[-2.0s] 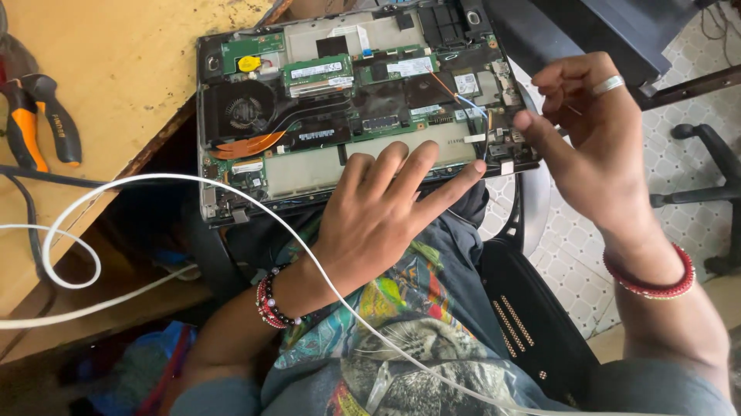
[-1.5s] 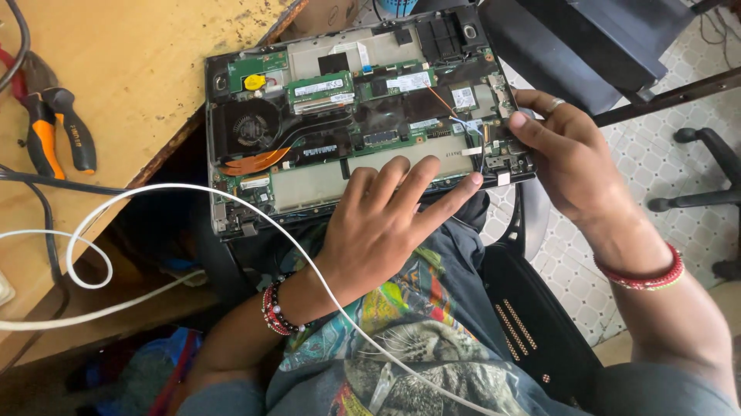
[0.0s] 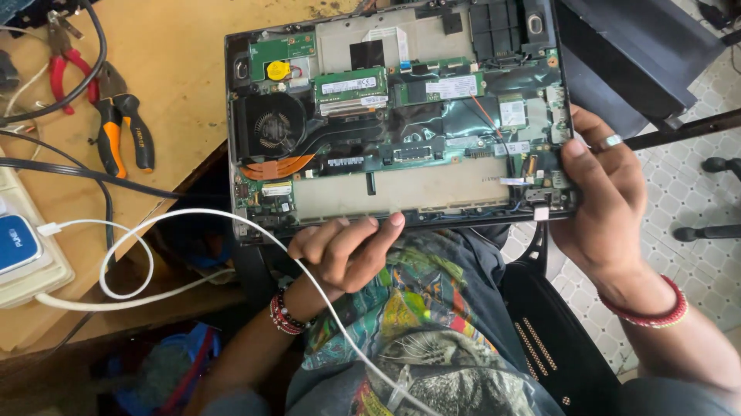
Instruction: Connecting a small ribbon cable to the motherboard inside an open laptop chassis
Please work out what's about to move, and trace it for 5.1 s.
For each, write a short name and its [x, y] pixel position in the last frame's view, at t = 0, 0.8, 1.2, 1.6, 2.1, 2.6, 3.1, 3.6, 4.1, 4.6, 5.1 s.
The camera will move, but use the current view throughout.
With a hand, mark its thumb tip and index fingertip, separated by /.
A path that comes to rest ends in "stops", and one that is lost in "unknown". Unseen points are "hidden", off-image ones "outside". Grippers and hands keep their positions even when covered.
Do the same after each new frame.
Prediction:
open laptop chassis: [396, 116] [412, 123] [396, 130] [356, 153] [357, 159] [356, 163] [356, 166] stops
thin blue and black internal cable: [509, 164] [509, 164] [509, 164] [509, 164] [476, 243] [476, 243] [463, 246] [473, 260] [470, 261] stops
left hand: [397, 225]/[399, 219] [389, 243]/[414, 235] [389, 259]/[400, 232] [408, 232]/[447, 221] [476, 223]/[473, 234] [464, 209]/[469, 237] [462, 213]/[462, 244] [464, 207]/[499, 219] [483, 221]/[476, 224] [476, 221]/[454, 236] [478, 223]/[461, 231]
right hand: [568, 144]/[552, 114] [558, 188]/[557, 147] [551, 201]/[566, 137] [527, 208]/[539, 147] [492, 233]/[541, 143] [477, 223]/[530, 153] [482, 224]/[520, 168] [486, 229]/[525, 166] [482, 222]/[530, 160] [488, 223]/[530, 162] [488, 218]/[529, 161]

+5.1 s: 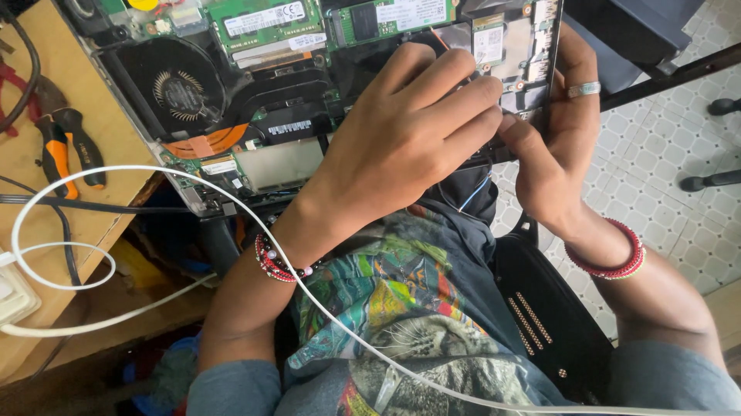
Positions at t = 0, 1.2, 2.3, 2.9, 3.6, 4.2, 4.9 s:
thin blue and black internal cable: [479, 186] [481, 187] [483, 187] [477, 193] [479, 198] [476, 207] [474, 203]
left hand: [495, 95]/[474, 117] [496, 86]/[470, 122] [487, 77]/[462, 112] [485, 79]/[464, 116] [481, 84]/[467, 110] [478, 89]/[474, 110] [475, 87]/[461, 118]
right hand: [501, 111]/[542, 33] [493, 114]/[548, 31] [497, 114]/[546, 20] [496, 114]/[540, 21] [500, 115]/[543, 23] [497, 109]/[552, 14] [525, 110]/outside

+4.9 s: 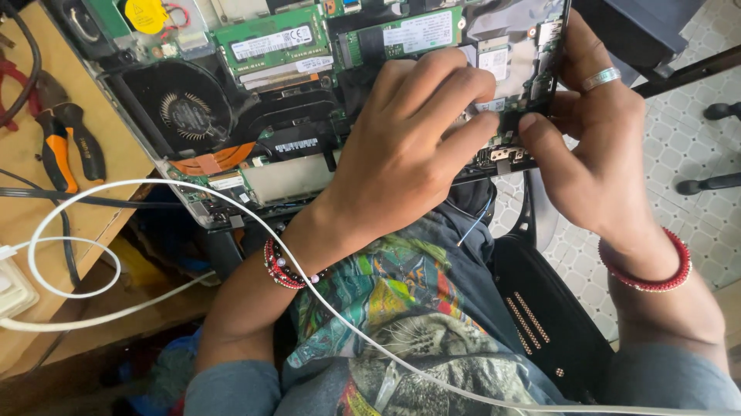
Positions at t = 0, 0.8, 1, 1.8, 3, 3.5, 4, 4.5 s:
thin blue and black internal cable: [479, 216] [479, 217] [480, 217] [479, 212] [468, 189] hidden hidden hidden
left hand: [482, 100]/[467, 129] [490, 99]/[472, 127] [493, 109]/[480, 120] [479, 109]/[464, 129] [468, 102]/[477, 112] [463, 102]/[493, 81] [485, 114]/[503, 107] [465, 106]/[451, 141]
right hand: [531, 119]/[554, 6] [488, 126]/[580, 2] [505, 126]/[584, 3] [502, 116]/[564, 5] [483, 165]/[580, 8] [479, 155]/[574, 17] [478, 153]/[568, 15] [479, 154]/[564, 19]

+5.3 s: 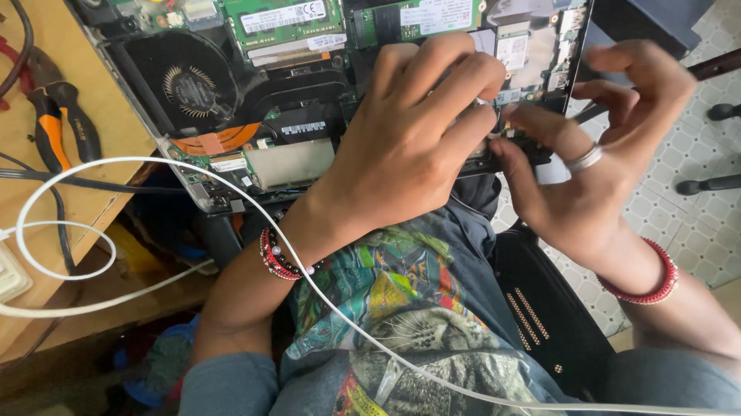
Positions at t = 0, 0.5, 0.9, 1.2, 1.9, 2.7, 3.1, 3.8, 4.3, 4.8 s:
left hand: [483, 103]/[464, 129] [478, 107]/[464, 133] [493, 103]/[470, 128] [500, 100]/[477, 124] [506, 95]/[487, 120] [499, 90]/[478, 117] [500, 93]/[478, 119] [498, 94]/[507, 82] [491, 80]/[477, 113] [496, 74]/[489, 107]
right hand: [501, 126]/[509, 116] [517, 133]/[511, 131] [528, 146]/[523, 145] [543, 145]/[580, 92] [502, 132]/[559, 45] [504, 133]/[549, 60] [494, 131]/[557, 61] [508, 130]/[559, 59] [499, 113]/[545, 55] [505, 112]/[550, 56]

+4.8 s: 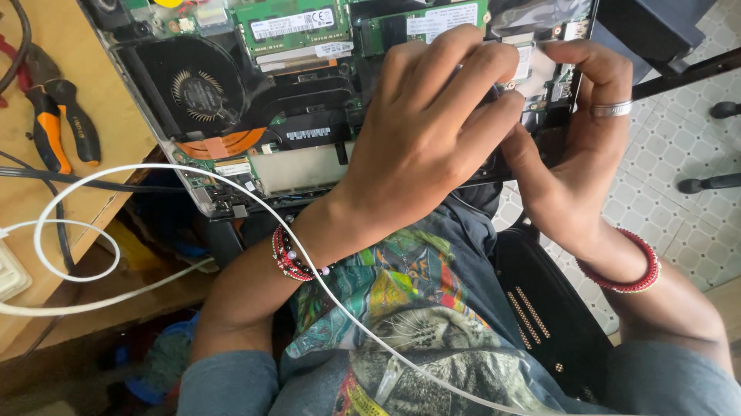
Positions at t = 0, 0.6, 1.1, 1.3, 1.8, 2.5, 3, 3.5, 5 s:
open laptop chassis: [361, 77] [364, 83] [363, 86] [364, 86] [364, 93] [366, 88] [364, 89] [365, 91] [364, 96]
thin blue and black internal cable: hidden [499, 129] [499, 131] [500, 131] [501, 135] [491, 102] hidden hidden [503, 122]
left hand: [504, 77]/[496, 110] [476, 85]/[509, 42] [468, 90]/[492, 32] [468, 87]/[493, 32] [467, 91]/[496, 49] [502, 98]/[498, 114] [498, 94]/[496, 113] [494, 100]/[494, 120] [459, 83]/[488, 68]
right hand: [512, 114]/[558, 58] [517, 117]/[563, 48] [518, 116]/[563, 51] [522, 117]/[562, 52] [515, 116]/[564, 60] [511, 123]/[560, 55] [512, 122]/[560, 58] [516, 119]/[555, 60] [529, 104]/[525, 102]

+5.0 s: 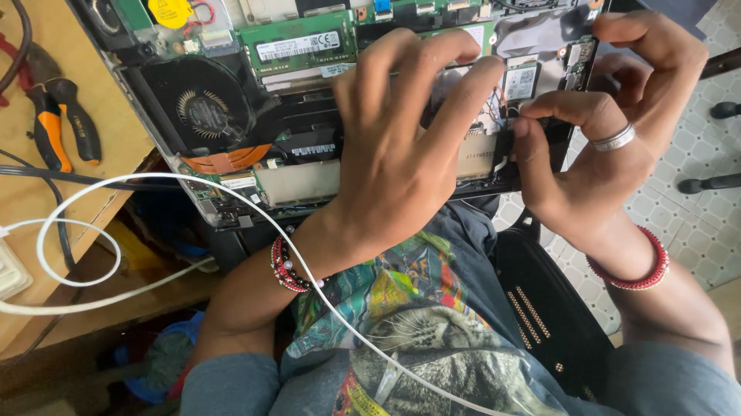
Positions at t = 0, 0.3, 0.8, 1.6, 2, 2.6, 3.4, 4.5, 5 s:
thin blue and black internal cable: [507, 125] [509, 125] [497, 114] [497, 109] [494, 107] [494, 110] [506, 117] stops
left hand: [463, 84]/[493, 70] [483, 91]/[504, 30] [500, 90]/[512, 11] [439, 101]/[479, 67] [434, 108]/[464, 86] [456, 105]/[460, 101] [480, 108]/[481, 66] [477, 103]/[482, 80] [473, 102]/[479, 87]
right hand: [534, 107]/[529, 104] [540, 102]/[533, 106] [513, 116]/[517, 105] [522, 110]/[510, 103] [524, 111]/[507, 101] [519, 114]/[508, 103] [538, 90]/[527, 91] [537, 94]/[537, 90] [539, 94]/[533, 98]

